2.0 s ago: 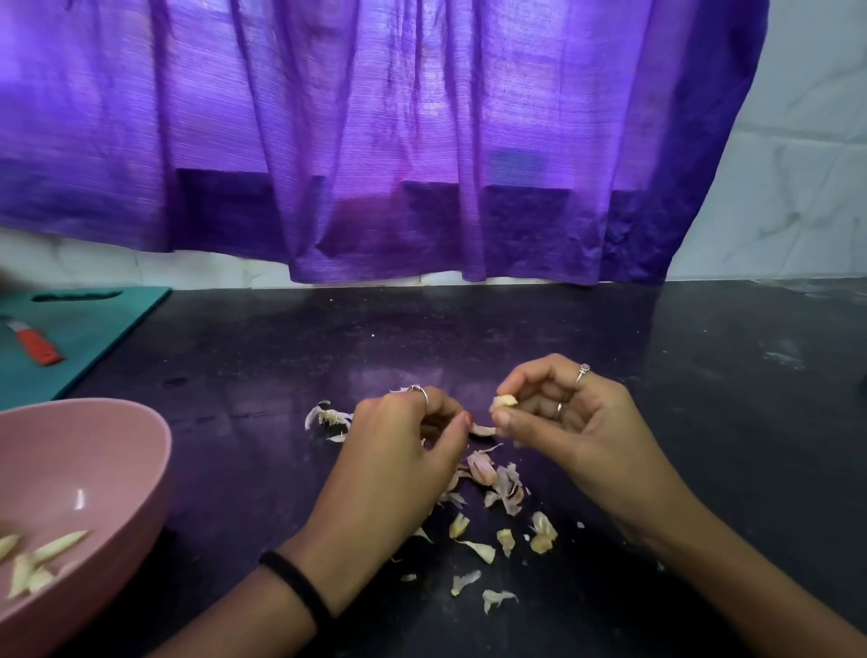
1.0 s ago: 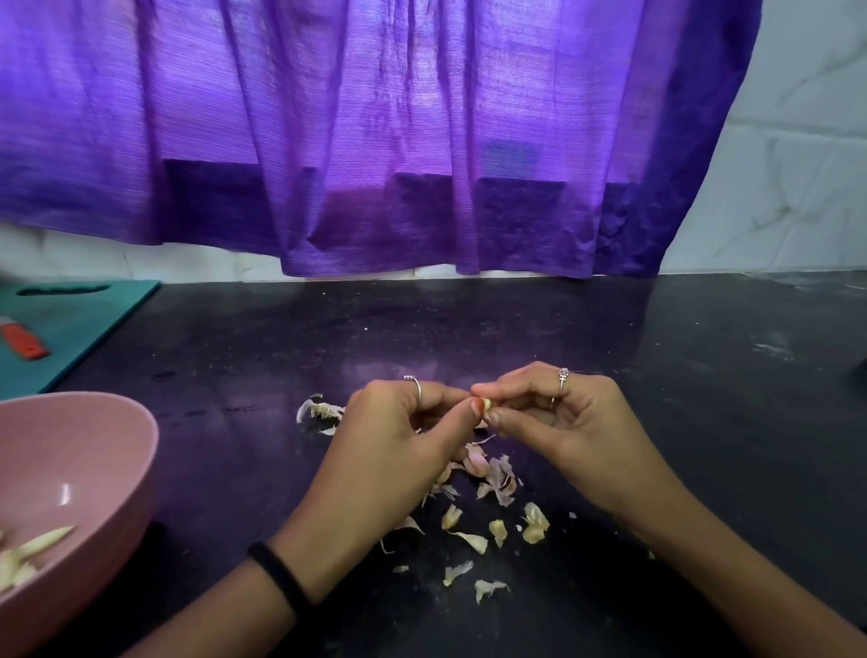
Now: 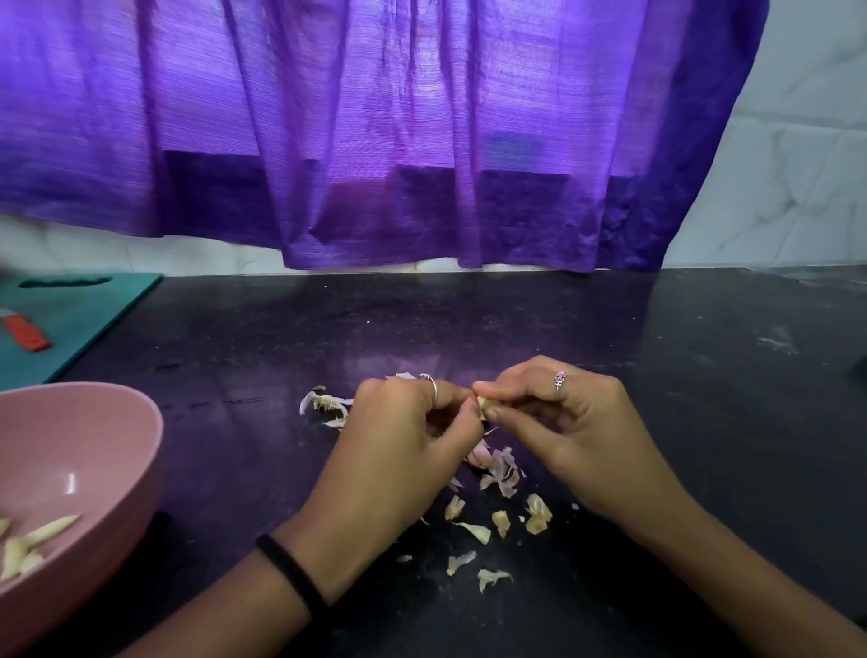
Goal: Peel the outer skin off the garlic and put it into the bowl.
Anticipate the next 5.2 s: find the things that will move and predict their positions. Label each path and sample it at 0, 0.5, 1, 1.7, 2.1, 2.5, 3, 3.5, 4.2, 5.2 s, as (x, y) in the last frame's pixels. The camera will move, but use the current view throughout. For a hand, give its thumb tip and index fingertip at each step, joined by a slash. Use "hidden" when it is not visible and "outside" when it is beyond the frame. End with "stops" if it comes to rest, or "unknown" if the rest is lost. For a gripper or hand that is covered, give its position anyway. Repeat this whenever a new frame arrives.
pale garlic clove: (484, 404) (478, 409) (493, 377) (496, 375) (494, 378) (488, 382) (481, 384) (481, 387) (488, 387) (492, 380)
left hand: (482, 399)/(502, 413) (472, 404)/(487, 420) (473, 383)/(465, 428) (435, 380)/(453, 423) (475, 375)/(467, 431) (500, 403)/(508, 382) (497, 405)/(496, 389) (501, 411)/(495, 394) (504, 408)/(498, 390) (511, 400)/(501, 376)
right hand: (485, 412)/(470, 386) (481, 411)/(469, 387) (501, 393)/(484, 366) (507, 389)/(488, 362) (510, 384)/(482, 365) (507, 395)/(483, 361) (493, 397)/(480, 379) (488, 402)/(486, 389) (493, 397)/(490, 400) (494, 390)/(492, 398)

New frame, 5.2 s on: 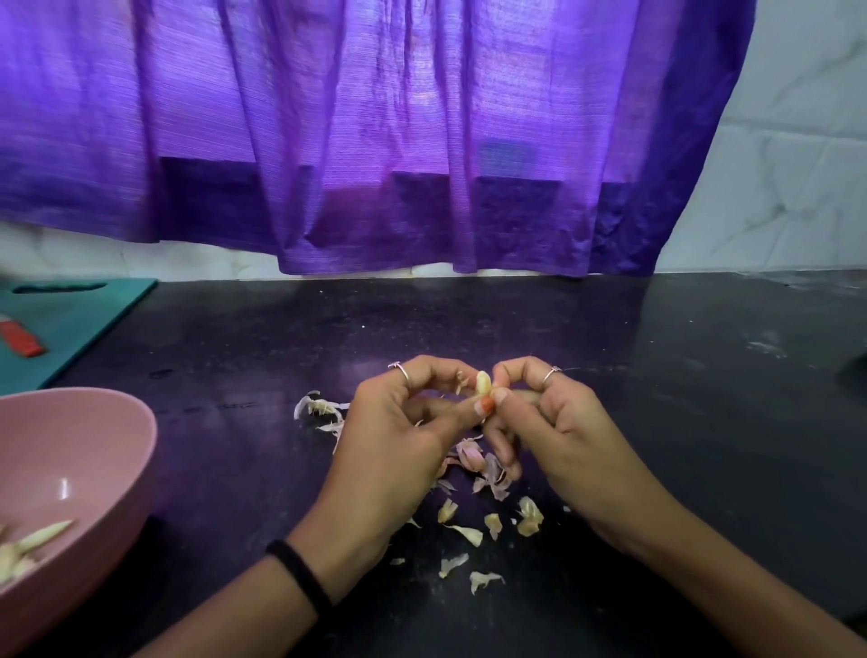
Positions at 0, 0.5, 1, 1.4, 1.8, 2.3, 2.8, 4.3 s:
pale garlic clove: (484, 384) (484, 385) (483, 383) (482, 381) (477, 381) (474, 384) (474, 383) (463, 384)
left hand: (502, 404)/(493, 380) (504, 400)/(491, 382) (497, 408)/(493, 383) (495, 404)/(500, 386) (486, 402)/(493, 378) (485, 402)/(477, 381) (484, 402)/(485, 373) (498, 408)/(490, 384)
right hand: (486, 394)/(484, 402) (486, 392)/(474, 403) (488, 392)/(480, 401) (486, 395)/(483, 404) (489, 388)/(484, 374) (481, 402)/(468, 382) (479, 401)/(481, 400) (491, 392)/(492, 399)

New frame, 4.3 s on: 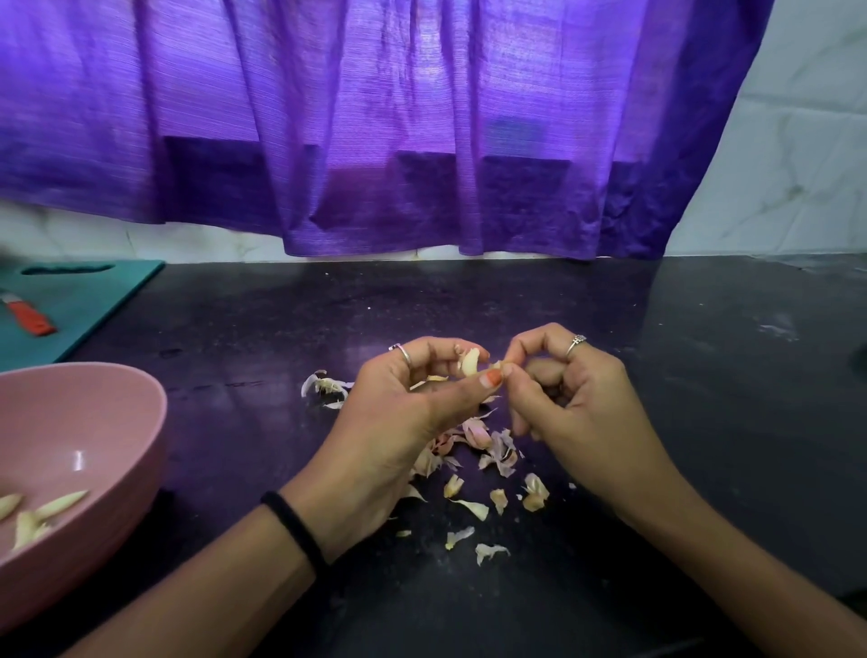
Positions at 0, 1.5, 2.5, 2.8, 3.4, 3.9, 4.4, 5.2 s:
pale garlic clove: (470, 362) (290, 329) hidden hidden (79, 514) stops
garlic clove with thin stem: hidden (417, 389) (417, 389) (417, 389) (417, 389) (405, 379) (422, 352) (425, 338)
left hand: (505, 384)/(497, 361) (301, 341)/(292, 261) (413, 364)/(406, 369) (373, 365)/(407, 352) (373, 365)/(387, 352) (373, 361)/(387, 348) (429, 355)/(416, 304) (430, 345)/(435, 336)
right hand: (498, 369)/(499, 376) (513, 392)/(496, 402) (492, 357)/(506, 384) (468, 391)/(456, 373) (407, 366)/(385, 372) (408, 366)/(390, 363) (421, 357)/(401, 359) (434, 343)/(417, 342)

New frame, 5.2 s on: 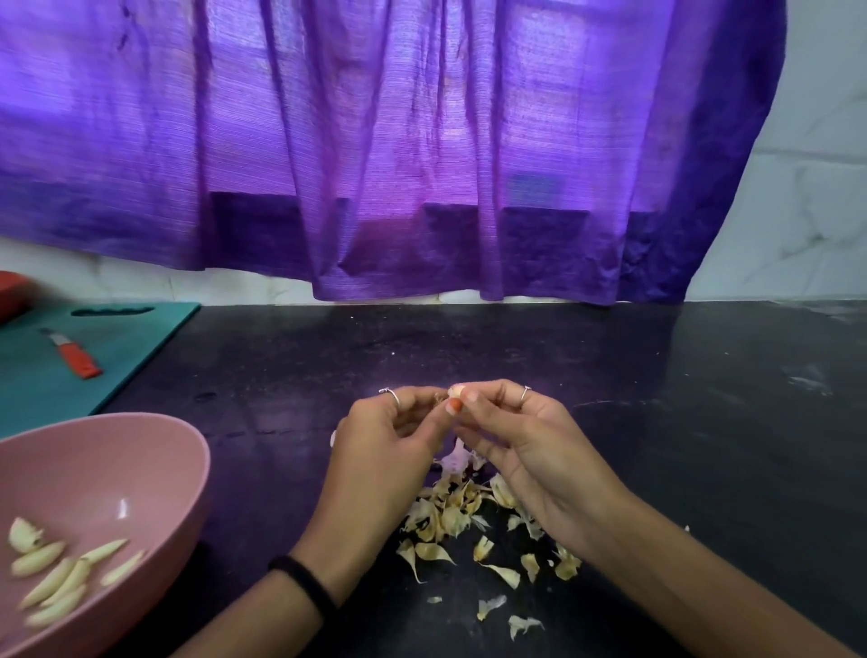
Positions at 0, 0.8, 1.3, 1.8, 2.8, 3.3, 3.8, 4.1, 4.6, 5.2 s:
garlic clove with thin stem: (457, 396) (458, 391) (451, 409) (458, 420) (534, 416) (554, 475) (551, 484) (553, 467) (557, 455) (562, 442)
left hand: (460, 401)/(465, 392) (467, 401)/(483, 395) (464, 412)/(468, 415) (463, 430)/(473, 416) (459, 459)/(458, 423) (468, 446)/(476, 450) (435, 437)/(470, 432) (430, 446)/(479, 434) (457, 432)/(481, 397) (475, 445)/(496, 420)
right hand: (463, 399)/(446, 397) (469, 388)/(456, 394) (497, 369)/(486, 362) (526, 432)/(494, 413) (533, 422)/(527, 412) (547, 478)/(547, 475) (545, 486)/(541, 481) (553, 462)/(546, 462) (569, 475)/(563, 481) (558, 427)/(548, 431)

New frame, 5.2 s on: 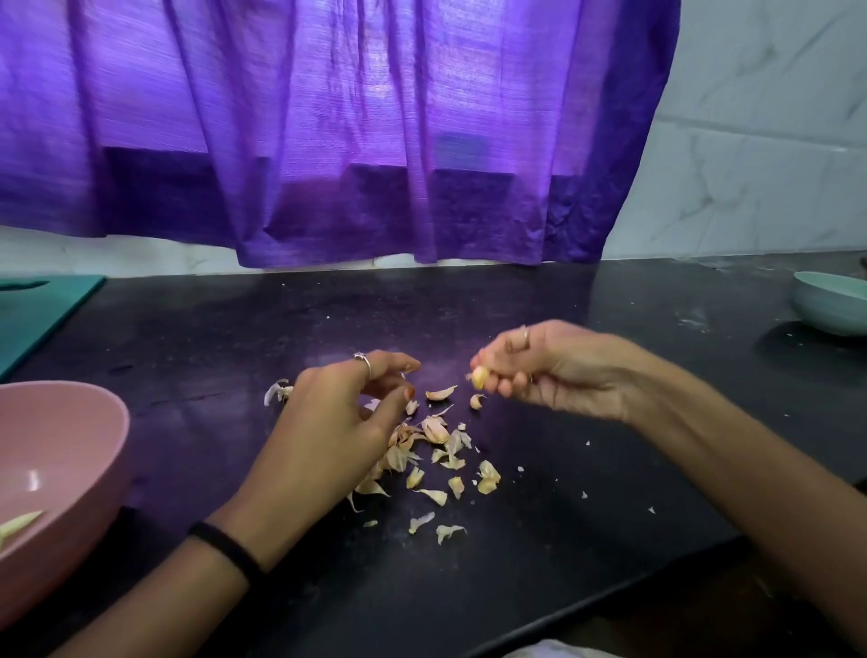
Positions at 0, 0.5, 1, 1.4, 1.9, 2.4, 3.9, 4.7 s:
garlic clove with thin stem: (481, 377) (476, 425) (479, 449) (472, 405) (487, 391) (428, 371) (415, 368) (413, 365)
left hand: (404, 388)/(422, 364) (390, 382)/(410, 363) (389, 377)/(406, 360) (391, 375)/(409, 360) (406, 388)/(417, 363) (430, 383)/(434, 356) stops
right hand: (479, 366)/(470, 371) (476, 422)/(463, 422) (494, 442)/(492, 436) (492, 409)/(490, 407) (487, 399)/(493, 397) (438, 367)/(420, 360) (423, 373)/(411, 375) (419, 368)/(404, 372)

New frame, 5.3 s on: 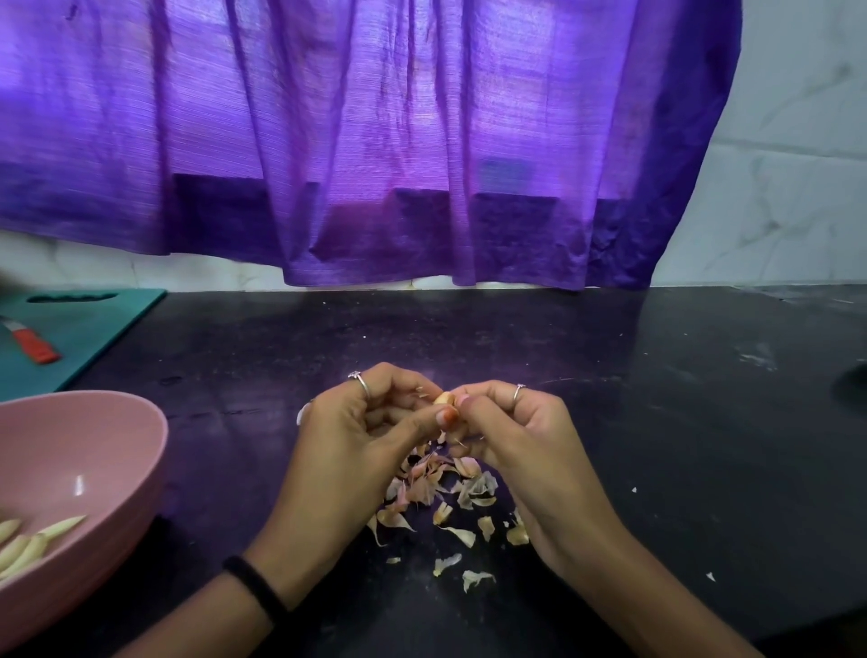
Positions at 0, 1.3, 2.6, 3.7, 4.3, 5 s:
left hand: (458, 419)/(451, 396) (452, 411)/(452, 406) (443, 409)/(450, 402) (447, 412)/(456, 414) (449, 410)/(460, 415) (427, 401)/(447, 401)
right hand: (453, 401)/(432, 409) (439, 397)/(432, 404) (455, 396)/(437, 415) (451, 404)/(440, 425) (452, 406)/(449, 426) (482, 401)/(441, 391)

